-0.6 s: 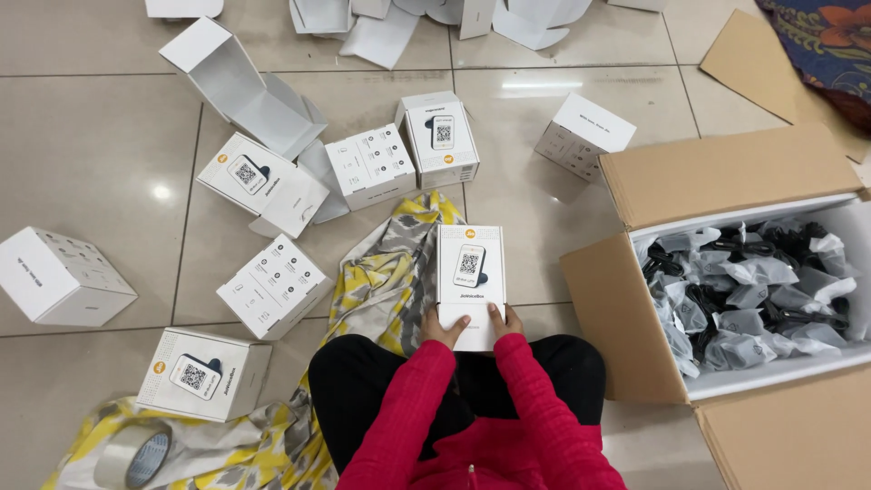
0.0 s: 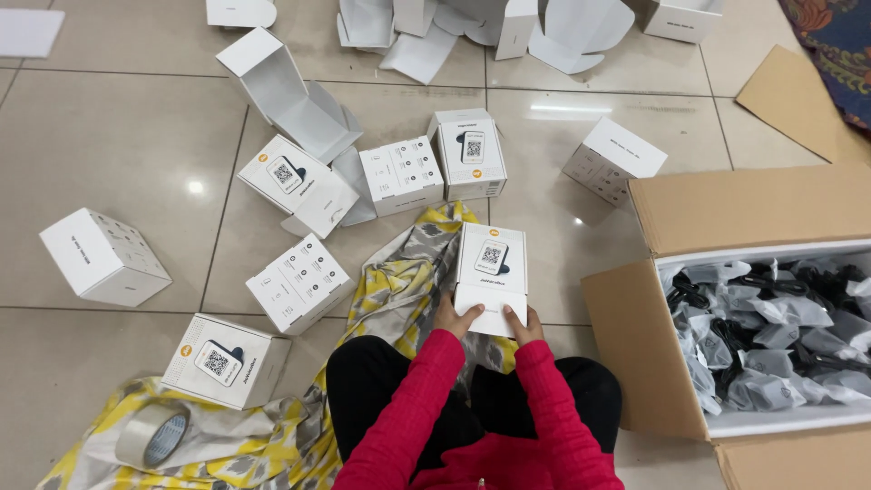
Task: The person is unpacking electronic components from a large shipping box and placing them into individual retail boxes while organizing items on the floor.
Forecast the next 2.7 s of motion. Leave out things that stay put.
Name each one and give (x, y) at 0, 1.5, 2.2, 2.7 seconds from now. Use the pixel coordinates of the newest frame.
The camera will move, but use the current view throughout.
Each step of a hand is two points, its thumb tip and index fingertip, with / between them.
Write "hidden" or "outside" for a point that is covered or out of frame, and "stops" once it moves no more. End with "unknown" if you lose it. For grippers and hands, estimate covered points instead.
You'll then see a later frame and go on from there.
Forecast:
white retail box: (491, 276) (498, 237) (495, 248) (485, 253)
left hand: (481, 307)/(456, 292) (463, 229)/(459, 216) (466, 252)/(463, 222) (470, 264)/(444, 241)
right hand: (508, 307)/(519, 306) (525, 215)/(533, 210) (504, 259)/(527, 219) (503, 254)/(524, 240)

